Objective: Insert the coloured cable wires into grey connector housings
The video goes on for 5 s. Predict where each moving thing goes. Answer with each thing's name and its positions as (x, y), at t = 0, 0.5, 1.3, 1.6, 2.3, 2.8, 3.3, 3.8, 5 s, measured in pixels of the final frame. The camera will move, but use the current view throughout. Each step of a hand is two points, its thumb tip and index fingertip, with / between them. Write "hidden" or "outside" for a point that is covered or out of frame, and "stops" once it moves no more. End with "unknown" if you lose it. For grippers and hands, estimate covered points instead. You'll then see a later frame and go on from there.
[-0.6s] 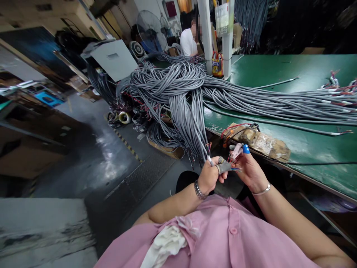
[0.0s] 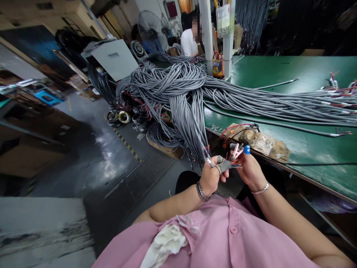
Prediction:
grey cable with coloured wire ends: (210, 162) (210, 162) (210, 163) (210, 163) (209, 171) (211, 168) (209, 164) (212, 162) (210, 165)
left hand: (230, 162)/(227, 169) (230, 163)/(226, 170) (229, 162)/(226, 169) (228, 161)/(226, 168) (226, 169)/(223, 174) (233, 178)/(229, 181) (228, 162)/(226, 169) (231, 161)/(229, 168) (229, 168)/(227, 176)
right hand: (246, 146)/(236, 151) (247, 145)/(235, 148) (247, 146)/(237, 153) (244, 144)/(237, 148) (239, 158)/(231, 163) (228, 168)/(229, 170) (242, 147)/(235, 155) (244, 146)/(235, 151) (229, 166)/(230, 168)

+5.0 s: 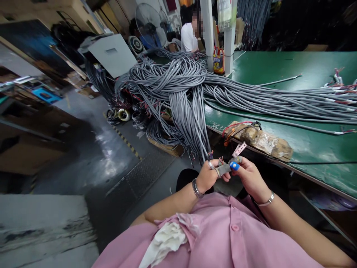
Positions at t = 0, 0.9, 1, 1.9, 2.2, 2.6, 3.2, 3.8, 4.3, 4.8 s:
grey cable with coloured wire ends: (211, 164) (207, 164) (207, 165) (214, 157) (215, 157) (216, 157) (211, 161) (214, 160) (211, 164) (215, 161)
left hand: (230, 167)/(229, 174) (225, 163)/(224, 171) (225, 163)/(224, 171) (235, 163)/(230, 168) (236, 164)/(231, 169) (236, 162)/(231, 168) (232, 163)/(228, 170) (235, 161)/(230, 168) (231, 162)/(229, 170) (233, 160)/(231, 167)
right hand: (231, 164)/(231, 166) (228, 162)/(230, 166) (228, 163)/(230, 167) (245, 144)/(237, 148) (246, 143)/(236, 146) (247, 144)/(237, 148) stops

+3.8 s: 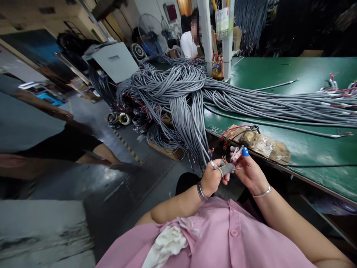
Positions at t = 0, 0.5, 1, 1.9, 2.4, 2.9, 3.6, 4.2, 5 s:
grey cable with coloured wire ends: (213, 164) (210, 168) (214, 165) (211, 165) (209, 170) (214, 172) (210, 174) (205, 168) (207, 170)
left hand: (233, 164)/(229, 172) (230, 166)/(227, 174) (232, 164)/(230, 171) (227, 161)/(227, 167) (226, 166)/(224, 171) (233, 178)/(230, 181) (230, 173)/(226, 178) (223, 166)/(222, 172) (225, 168)/(222, 173)
right hand: (244, 149)/(236, 153) (245, 149)/(237, 153) (243, 149)/(236, 152) (245, 148)/(237, 152) (250, 150)/(234, 156) (230, 170)/(231, 171) (232, 164)/(231, 167) (228, 169)/(229, 171) (227, 169)/(229, 170)

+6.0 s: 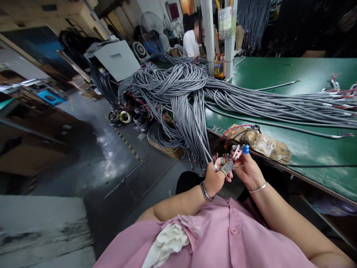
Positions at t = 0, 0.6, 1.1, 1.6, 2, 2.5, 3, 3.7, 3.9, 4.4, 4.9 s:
grey cable with coloured wire ends: (215, 166) (211, 168) (215, 166) (210, 169) (214, 165) (214, 167) (211, 165) (215, 163) (215, 164) (211, 171) (213, 174)
left hand: (233, 163)/(231, 168) (230, 165)/(229, 171) (234, 163)/(231, 168) (229, 166)/(225, 171) (231, 160)/(226, 165) (231, 162)/(225, 166) (230, 165)/(224, 168) (232, 161)/(225, 164) (233, 163)/(225, 164) (227, 167)/(221, 171) (228, 172)/(223, 174)
right hand: (245, 146)/(235, 149) (244, 148)/(235, 151) (245, 146)/(235, 149) (247, 148)/(237, 152) (246, 147)/(238, 151) (249, 147)/(238, 150) (244, 149)/(236, 152) (245, 146)/(238, 149) (248, 147)/(236, 150) (250, 153)/(243, 158) (232, 172)/(230, 169)

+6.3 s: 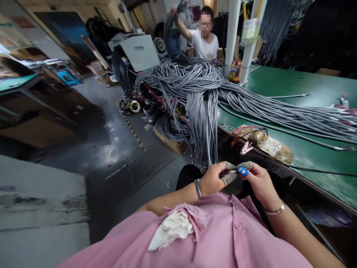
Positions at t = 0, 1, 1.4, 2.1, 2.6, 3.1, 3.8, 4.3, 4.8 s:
grey cable with coloured wire ends: (218, 167) (222, 163) (221, 163) (222, 159) (225, 156) stops
left hand: (237, 178)/(238, 172) (237, 167)/(234, 168) (238, 168)/(235, 170) (234, 159)/(231, 165) (240, 159)/(235, 163) (240, 159)/(234, 161) (240, 160)/(234, 165) (241, 158)/(235, 162) (240, 160)/(234, 165)
right hand: (240, 171)/(240, 170) (242, 164)/(240, 166) (237, 162)/(236, 163) (238, 166)/(238, 168) (255, 147)/(242, 152) (255, 143)/(243, 147) (254, 145)/(246, 148) (257, 143)/(244, 147) (260, 143)/(244, 146)

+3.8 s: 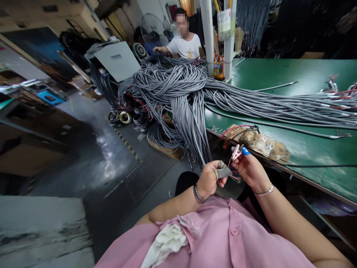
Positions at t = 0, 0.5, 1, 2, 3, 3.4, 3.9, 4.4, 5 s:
grey cable with coloured wire ends: (213, 167) (215, 165) (214, 166) (215, 165) (214, 163) (214, 165) (213, 169) (215, 175) (216, 174)
left hand: (230, 169)/(225, 174) (231, 165)/(226, 169) (230, 168)/(225, 173) (231, 165)/(227, 170) (227, 160)/(226, 166) (228, 162)/(226, 168) (227, 168)/(224, 172) (239, 190)/(235, 189) (240, 187)/(235, 187)
right hand: (244, 148)/(236, 152) (247, 145)/(235, 150) (250, 145)/(234, 149) (245, 147)/(234, 151) (244, 146)/(236, 150) (243, 147)/(235, 151) (244, 153)/(233, 162) (230, 171)/(231, 173) (234, 176)/(236, 180)

